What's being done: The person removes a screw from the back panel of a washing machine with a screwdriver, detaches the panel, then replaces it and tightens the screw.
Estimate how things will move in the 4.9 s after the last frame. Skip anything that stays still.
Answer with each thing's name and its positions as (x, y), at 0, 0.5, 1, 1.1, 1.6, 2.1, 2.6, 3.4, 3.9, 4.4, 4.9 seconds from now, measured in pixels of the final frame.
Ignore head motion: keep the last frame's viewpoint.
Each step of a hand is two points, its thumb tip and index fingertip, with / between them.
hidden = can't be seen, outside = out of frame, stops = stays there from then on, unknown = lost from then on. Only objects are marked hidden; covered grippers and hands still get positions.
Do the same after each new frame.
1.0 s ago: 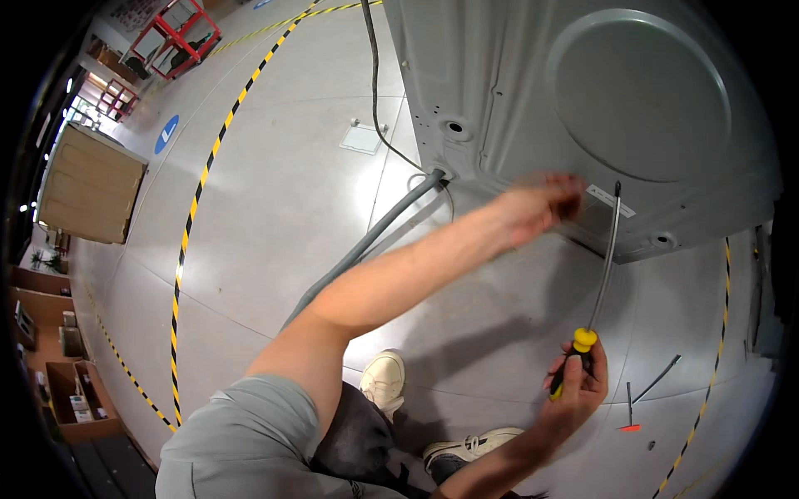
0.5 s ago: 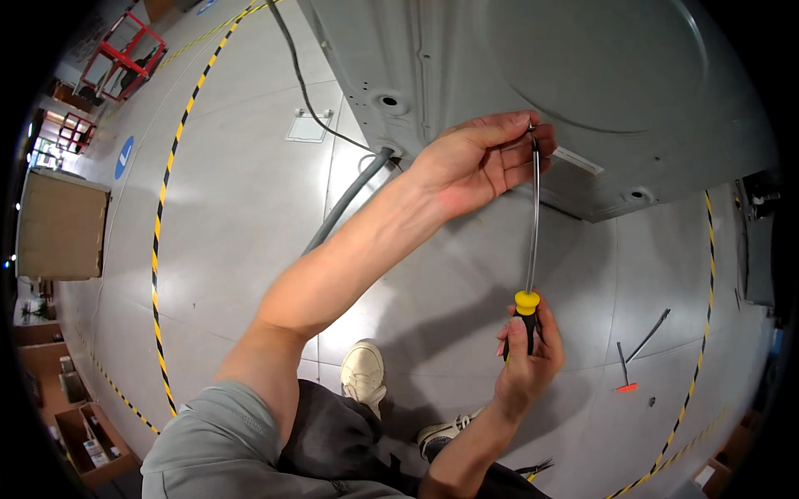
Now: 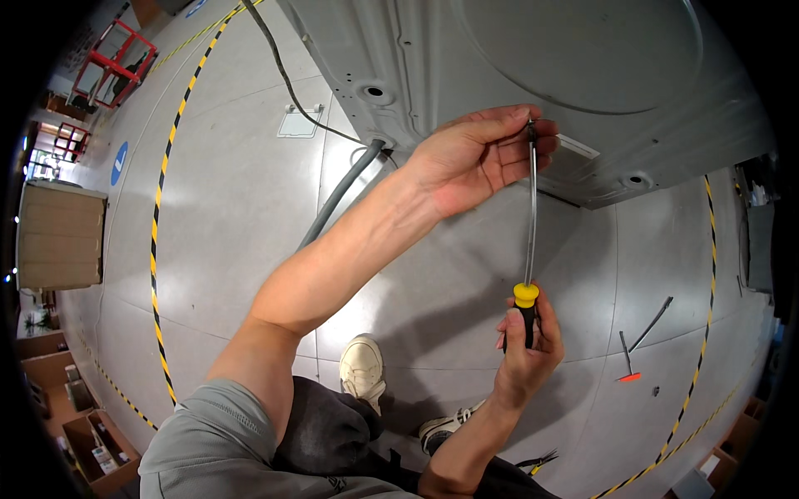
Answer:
yellow and black screwdriver: (526, 293) (517, 288) (515, 288) (514, 288) (475, 263) (428, 213) (413, 204) (386, 198) (390, 193) (398, 192) (392, 186)
small metal screw: (531, 121) (525, 109) (523, 108) (523, 107) (474, 88) (423, 48) (423, 47) (414, 44) stops
left hand: (519, 108)/(538, 116) (507, 98)/(528, 102) (506, 98)/(531, 101) (504, 97)/(529, 100) (450, 81)/(471, 84) (407, 61)/(432, 61) (406, 57)/(431, 59) (411, 68)/(425, 80) (420, 69)/(418, 85) (419, 71)/(425, 85) (411, 62)/(420, 83)
right hand: (508, 313)/(531, 285) (503, 308)/(529, 282) (498, 311)/(522, 283) (497, 309)/(520, 280) (467, 282)/(476, 257) (426, 229)/(429, 209) (411, 222)/(414, 204) (402, 212)/(372, 210) (407, 218)/(363, 207) (414, 209)/(369, 201) (416, 218)/(374, 209)

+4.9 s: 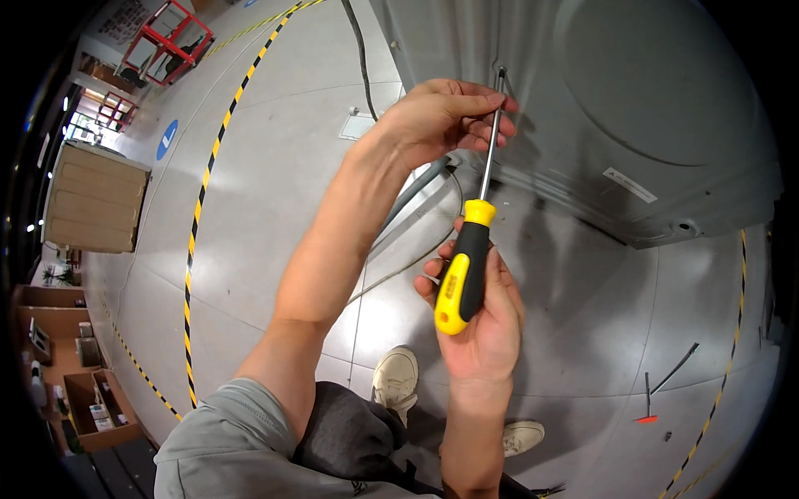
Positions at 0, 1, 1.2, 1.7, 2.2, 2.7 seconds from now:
yellow and black screwdriver: (479, 211) (467, 196) (459, 203) (453, 201) (516, 310) hidden
left hand: (503, 89)/(507, 110) (508, 83)/(493, 99) (490, 85)/(483, 98) (475, 76)/(475, 82) (530, 67)/(531, 107) unknown
right hand: (500, 245)/(458, 230) (494, 227)/(448, 214) (464, 211)/(430, 207) (452, 213)/(430, 203) (492, 306)/(493, 298) (653, 156)/(664, 145)

